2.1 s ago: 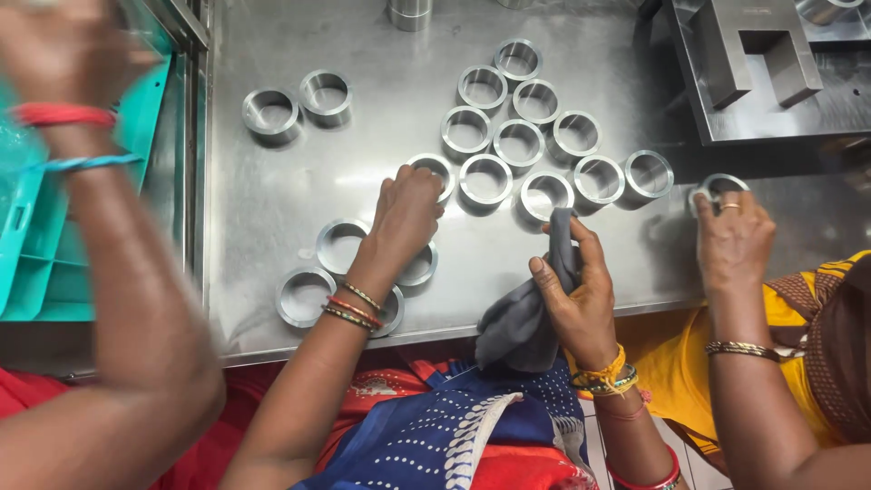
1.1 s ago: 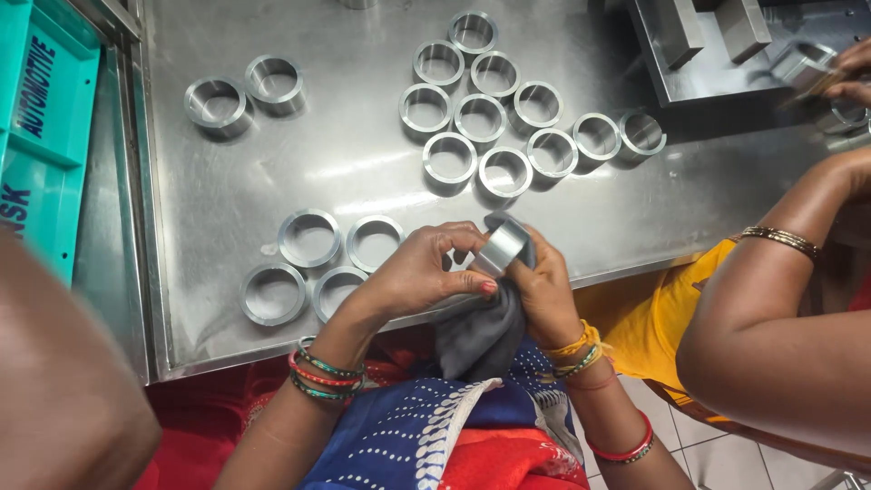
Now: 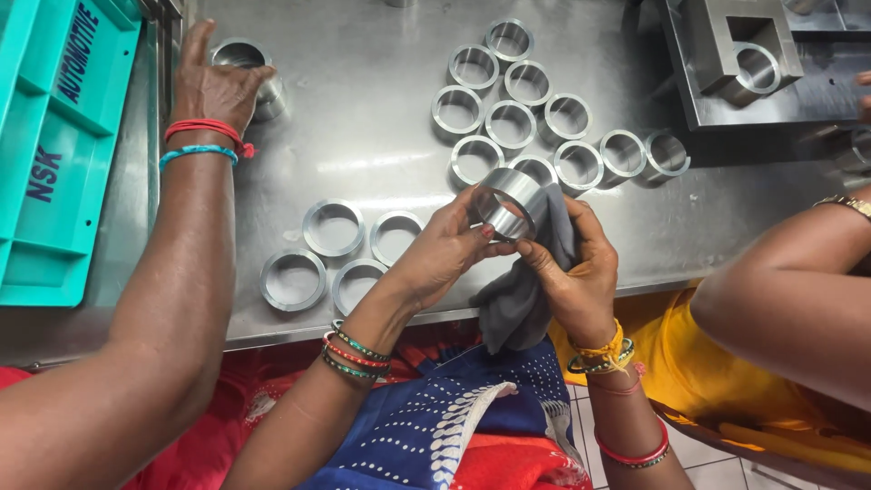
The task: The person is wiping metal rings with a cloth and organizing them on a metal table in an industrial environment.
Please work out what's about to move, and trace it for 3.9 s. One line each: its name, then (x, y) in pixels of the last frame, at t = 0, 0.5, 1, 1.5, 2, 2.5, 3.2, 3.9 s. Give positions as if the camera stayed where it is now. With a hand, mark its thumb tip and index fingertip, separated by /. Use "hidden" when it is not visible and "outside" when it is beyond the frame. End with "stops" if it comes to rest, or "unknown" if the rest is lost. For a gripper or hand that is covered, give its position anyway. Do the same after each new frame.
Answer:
gray cloth: (523, 293) (519, 290) (512, 293) (486, 299) (514, 332) (518, 330) (531, 329) (504, 326)
shiny metal ring: (508, 204) (503, 206) (493, 201) (485, 212) (445, 202) (449, 173) (330, 177) (330, 177)
shiny metal ring: (476, 161) (476, 161) (476, 161) (476, 161) (476, 161) (476, 161) (476, 161) (516, 254)
left hand: (495, 226)/(507, 178) (485, 221)/(498, 172) (485, 219)/(497, 188) (492, 214)/(482, 145) (411, 184)/(487, 125) (401, 143)/(476, 154) (425, 195)/(439, 168) (505, 293)/(508, 274)
right hand: (517, 244)/(542, 197) (514, 240)/(540, 195) (504, 242)/(523, 196) (502, 250)/(481, 215) (519, 323)/(501, 285) (524, 313)/(516, 271) (536, 304)/(533, 259) (506, 255)/(507, 221)

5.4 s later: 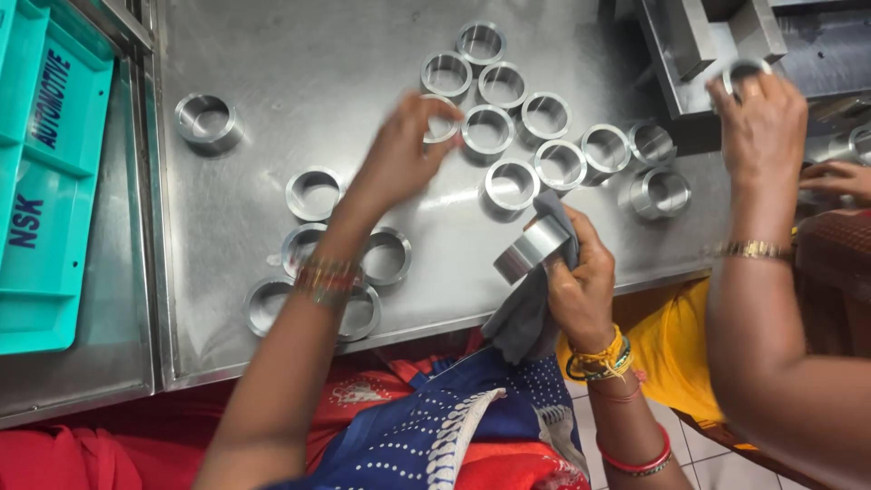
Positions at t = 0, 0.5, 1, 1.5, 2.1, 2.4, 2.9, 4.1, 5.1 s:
gray cloth: (525, 310) (513, 319) (504, 328) (506, 308) (508, 325) (505, 329) (469, 343) (478, 321) (477, 317)
shiny metal ring: (531, 249) (523, 254) (510, 268) (510, 259) (509, 259) (505, 262) (476, 274) (451, 235) (447, 226)
shiny metal ring: (480, 44) (418, 28) (314, 44) (314, 44) (314, 44) (314, 44) hidden hidden hidden
shiny metal ring: hidden outside outside outside (313, 17) (276, 6) (276, 6) hidden hidden
left hand: (455, 143)/(458, 123) (393, 28)/(405, 22) (411, 33)/(416, 1) (466, 10)/outside (337, 36)/(302, 24) (397, 100)/(397, 91) (467, 308)/(470, 290) (439, 243)/(449, 193) (446, 258)/(461, 209)
right hand: (547, 249)/(542, 204) (527, 257)/(525, 225) (618, 191)/(597, 179) (589, 228)/(573, 201) (519, 260)/(521, 232) (523, 267)/(522, 228) (477, 276)/(469, 240) (466, 269)/(482, 223) (458, 265)/(476, 217)

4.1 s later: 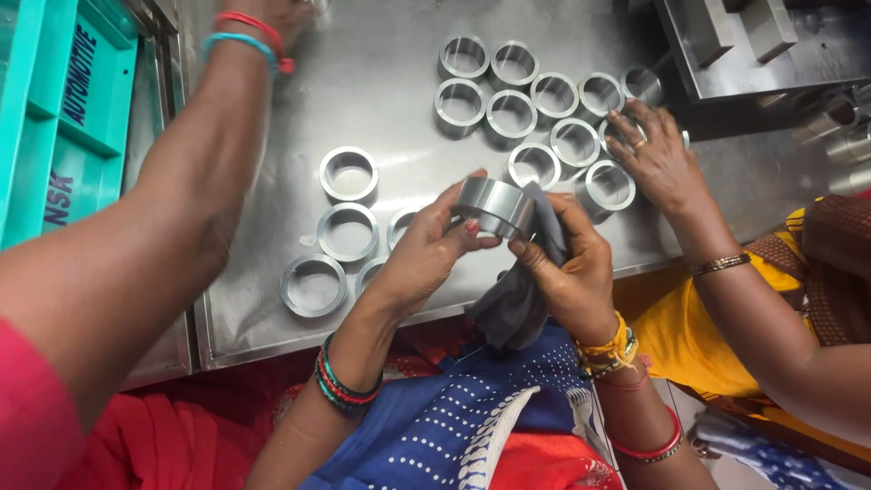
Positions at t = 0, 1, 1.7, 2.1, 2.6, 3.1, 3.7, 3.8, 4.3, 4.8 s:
gray cloth: (520, 293) (519, 289) (498, 328) (537, 291) (513, 298) (539, 284) (534, 278) (530, 275) (502, 275) (520, 327)
shiny metal ring: (494, 208) (489, 200) (466, 270) (457, 256) stops
shiny metal ring: (533, 166) (533, 166) (530, 171) (519, 209) (525, 232) (517, 194) (507, 184) (508, 176) (489, 170) (449, 173)
left hand: (477, 218)/(486, 170) (485, 232)/(497, 185) (502, 197)/(529, 183) (526, 226)/(520, 216) (524, 264)/(520, 248) (491, 211)/(498, 173) (482, 201)/(494, 146) (485, 200)/(493, 146) (487, 165)/(489, 115) (440, 175)/(473, 81)
right hand: (508, 241)/(524, 197) (501, 238)/(517, 191) (481, 294)/(480, 268) (549, 222)/(542, 190) (532, 240)/(522, 196) (531, 229)/(550, 184) (527, 211)/(548, 163) (527, 212)/(549, 164) (510, 222)/(487, 184) (528, 306)/(510, 261)

